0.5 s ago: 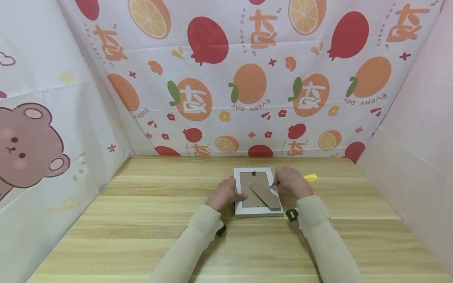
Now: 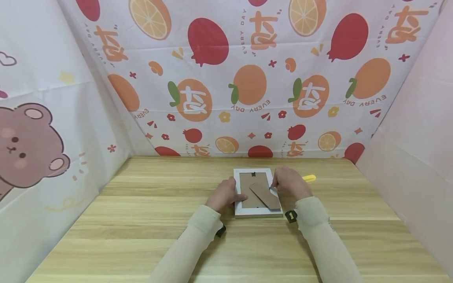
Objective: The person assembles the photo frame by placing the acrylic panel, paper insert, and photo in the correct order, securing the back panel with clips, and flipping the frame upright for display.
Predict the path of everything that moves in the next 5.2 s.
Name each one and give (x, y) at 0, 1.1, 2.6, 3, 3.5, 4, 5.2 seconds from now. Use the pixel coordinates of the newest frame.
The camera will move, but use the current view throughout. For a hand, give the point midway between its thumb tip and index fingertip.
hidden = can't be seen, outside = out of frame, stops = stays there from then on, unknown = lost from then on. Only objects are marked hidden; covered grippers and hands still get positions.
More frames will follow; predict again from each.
yellow utility knife: (308, 178) (309, 178) (309, 177) (304, 181) (299, 183) stops
right hand: (264, 189) (263, 191) (262, 190) (253, 200) (252, 206) stops

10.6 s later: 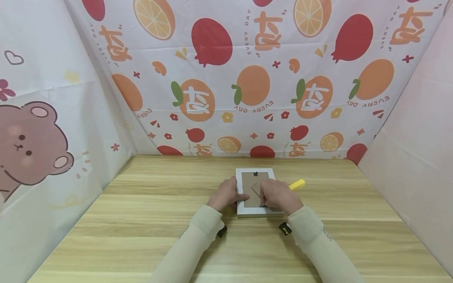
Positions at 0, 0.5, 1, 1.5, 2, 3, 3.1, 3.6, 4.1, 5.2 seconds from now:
yellow utility knife: (297, 185) (296, 184) (302, 177) (297, 164) (293, 163) (291, 164) stops
right hand: (252, 205) (254, 205) (253, 191) (253, 175) (252, 173) (250, 173) (250, 173) (250, 173) (250, 174) (252, 176)

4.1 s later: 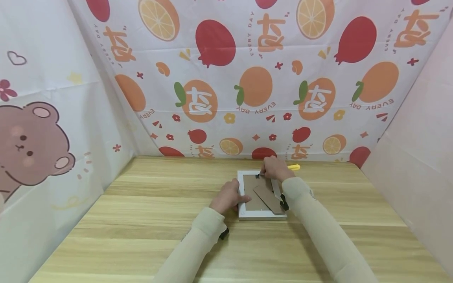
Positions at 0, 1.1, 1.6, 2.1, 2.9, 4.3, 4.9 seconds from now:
yellow utility knife: (293, 167) (293, 169) (299, 174) (297, 173) (295, 171) (292, 170) (286, 178)
right hand: (252, 175) (253, 178) (253, 177) (252, 176) (252, 177) (250, 177) (240, 183)

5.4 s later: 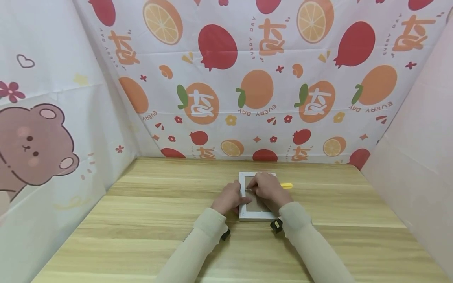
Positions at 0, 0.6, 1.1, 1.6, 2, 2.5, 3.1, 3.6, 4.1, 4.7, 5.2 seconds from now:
yellow utility knife: (286, 186) (286, 185) (285, 184) (284, 181) (284, 181) (283, 179) (282, 177) stops

